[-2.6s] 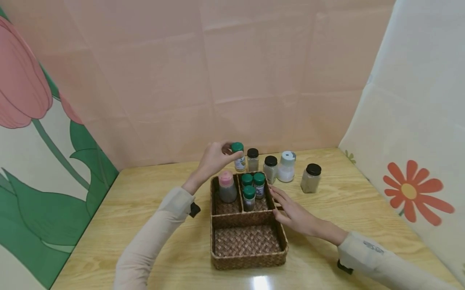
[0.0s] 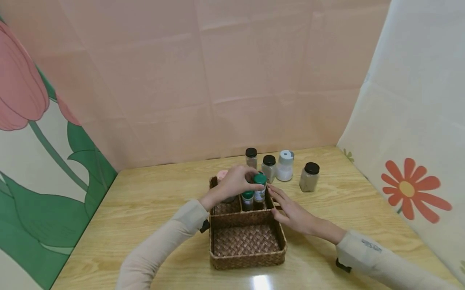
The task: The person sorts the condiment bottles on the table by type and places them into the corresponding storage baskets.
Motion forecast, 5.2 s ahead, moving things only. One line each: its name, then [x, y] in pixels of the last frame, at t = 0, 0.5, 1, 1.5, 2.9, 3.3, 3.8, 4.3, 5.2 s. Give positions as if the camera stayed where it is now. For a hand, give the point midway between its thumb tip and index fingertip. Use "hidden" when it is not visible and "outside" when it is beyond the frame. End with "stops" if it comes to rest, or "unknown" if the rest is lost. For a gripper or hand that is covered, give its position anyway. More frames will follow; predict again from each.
left hand: [275, 182] [275, 187] [274, 192] [273, 191] [272, 189] [269, 185] [263, 185] [250, 184] [226, 189]
right hand: [281, 197] [281, 198] [281, 198] [281, 198] [282, 199] [285, 207] [287, 202] [294, 195] [302, 177]

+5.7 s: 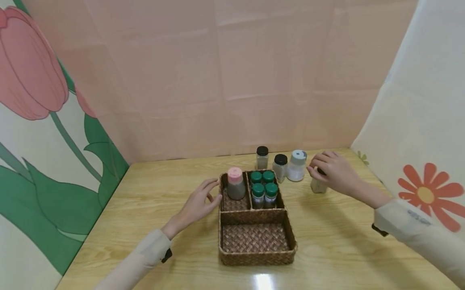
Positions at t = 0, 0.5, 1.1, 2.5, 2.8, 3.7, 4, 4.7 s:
square jar with black lid: [320, 182] [320, 182] [321, 178] [321, 179] [320, 179] [310, 177] [308, 178] [301, 181]
right hand: [321, 170] [325, 166] [329, 170] [331, 172] [331, 172] [322, 171] [320, 171] [310, 176]

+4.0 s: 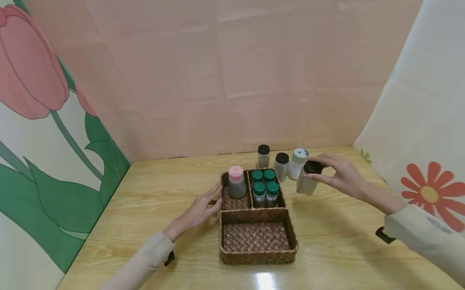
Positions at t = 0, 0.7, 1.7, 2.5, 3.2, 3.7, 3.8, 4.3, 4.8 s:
square jar with black lid: [309, 178] [300, 184] [277, 198] [252, 210] [237, 220] [233, 225] [232, 226] stops
right hand: [322, 169] [311, 175] [285, 192] [254, 206] [242, 216] [237, 221] [236, 221] [236, 225] [236, 227]

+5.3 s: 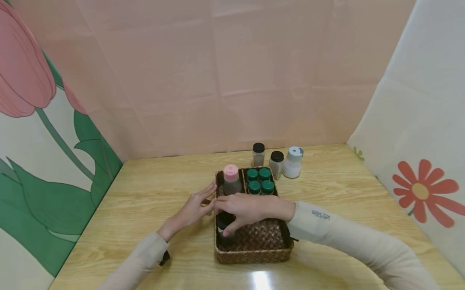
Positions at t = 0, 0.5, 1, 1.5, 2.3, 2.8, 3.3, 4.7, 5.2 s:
right hand: [230, 225] [228, 217] [235, 211] [246, 207] [256, 200] [264, 193] [271, 179] [293, 156] [300, 152]

